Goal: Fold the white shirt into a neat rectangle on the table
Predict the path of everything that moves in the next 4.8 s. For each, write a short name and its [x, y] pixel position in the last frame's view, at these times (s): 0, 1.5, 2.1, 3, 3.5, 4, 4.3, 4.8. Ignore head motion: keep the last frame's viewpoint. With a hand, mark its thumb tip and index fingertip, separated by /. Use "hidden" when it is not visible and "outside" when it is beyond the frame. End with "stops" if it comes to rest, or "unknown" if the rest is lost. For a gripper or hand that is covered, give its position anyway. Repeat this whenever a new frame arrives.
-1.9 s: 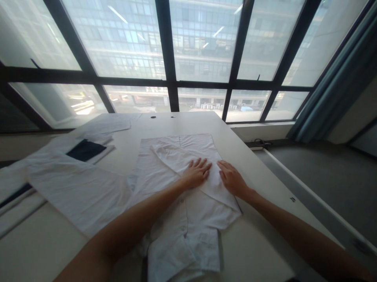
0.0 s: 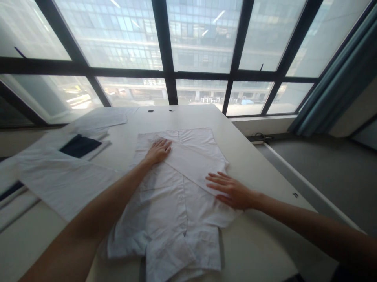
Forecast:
left hand: [169, 148]/[170, 141] [169, 148]/[170, 142] [163, 145]/[163, 139] [162, 146]/[161, 141] [177, 153]/[179, 146] [182, 156]/[186, 150] stops
right hand: [217, 195]/[204, 183] [207, 187]/[198, 176] [206, 185]/[201, 172] [209, 182]/[205, 169] stops

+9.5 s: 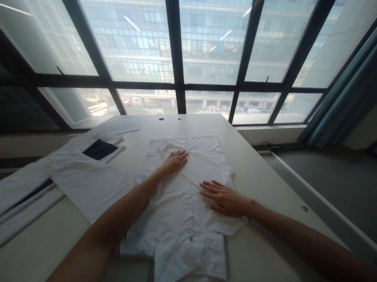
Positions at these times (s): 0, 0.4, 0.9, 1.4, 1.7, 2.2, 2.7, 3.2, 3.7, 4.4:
white shirt: [189, 197] [187, 198] [187, 198] [183, 192] [176, 194] [190, 191] [192, 193] [189, 194] [191, 191] [191, 190]
left hand: [186, 160]/[188, 154] [178, 161]/[184, 154] [113, 168]/[117, 160] [69, 180]/[64, 175] [93, 163]/[93, 149] [173, 189]/[181, 178] [175, 186]/[178, 190] [132, 160]/[138, 160] [127, 183]/[134, 181] [139, 184]/[142, 176]
right hand: [210, 207]/[198, 193] [212, 200]/[200, 190] [195, 187]/[184, 180] [163, 179]/[155, 179] [161, 170]/[157, 173] [171, 168]/[170, 163] [171, 175]/[172, 173] [185, 141]/[185, 148] [199, 137]/[198, 139] [202, 129]/[202, 128]

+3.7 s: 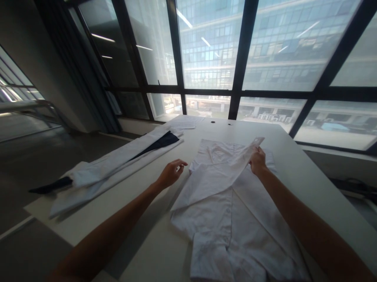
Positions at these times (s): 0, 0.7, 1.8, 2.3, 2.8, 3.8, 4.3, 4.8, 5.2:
left hand: [184, 167]/[188, 168] [190, 171]/[193, 166] [187, 174]/[190, 166] [189, 174]/[191, 167] [189, 171]/[191, 168] [188, 170]/[189, 169] [187, 172]/[189, 169] [201, 205]/[212, 193] [189, 227]/[203, 206]
right hand: [252, 145]/[250, 147] [257, 137]/[257, 136] [254, 148]/[254, 146] unknown

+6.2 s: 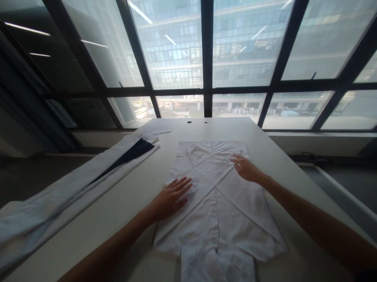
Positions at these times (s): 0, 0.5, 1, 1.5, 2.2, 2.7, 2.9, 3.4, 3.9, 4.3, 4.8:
white shirt: [216, 196] [215, 194] [213, 168] [212, 167] [212, 168] [212, 167] [213, 167] [213, 167] [214, 165] [214, 161] [214, 161]
left hand: [186, 199]/[193, 186] [188, 198]/[195, 184] [192, 171]/[195, 163] [189, 185]/[194, 174] [185, 176]/[189, 170] [183, 170]/[184, 163] [191, 177]/[195, 169] [197, 209]/[209, 197] [201, 198]/[204, 198] [198, 186]/[192, 194] [198, 187]/[198, 179]
right hand: [234, 164]/[228, 158] [235, 196]/[230, 181] [229, 168]/[225, 160] [229, 168]/[225, 161] [238, 178]/[231, 172] [237, 175]/[234, 166] [242, 166]/[239, 168] [244, 200]/[231, 194] [237, 194]/[235, 196] [234, 182]/[237, 185] [234, 183]/[231, 178]

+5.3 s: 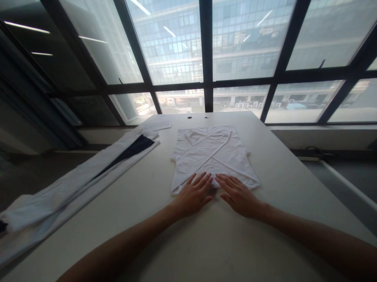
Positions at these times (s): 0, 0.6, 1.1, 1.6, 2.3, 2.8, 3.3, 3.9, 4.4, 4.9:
white shirt: [212, 157] [213, 157] [212, 156] [212, 156] [217, 163] [218, 163] [218, 164] [215, 169] [218, 172] [213, 169]
left hand: [211, 197]/[214, 179] [207, 199]/[203, 180] [205, 189]/[202, 175] [207, 192]/[204, 178] [217, 192]/[220, 176] [184, 146]/[187, 143] [180, 152]/[183, 149] [175, 181]/[173, 181] [173, 182]/[179, 173] [170, 186]/[174, 175]
right hand: [223, 193]/[213, 178] [224, 197]/[220, 179] [228, 184]/[225, 172] [225, 185]/[224, 182] [245, 172]/[254, 179] [245, 182]/[244, 176] [248, 180]/[251, 181] [258, 164]/[257, 164] [254, 174]/[254, 164] [246, 168]/[246, 159]

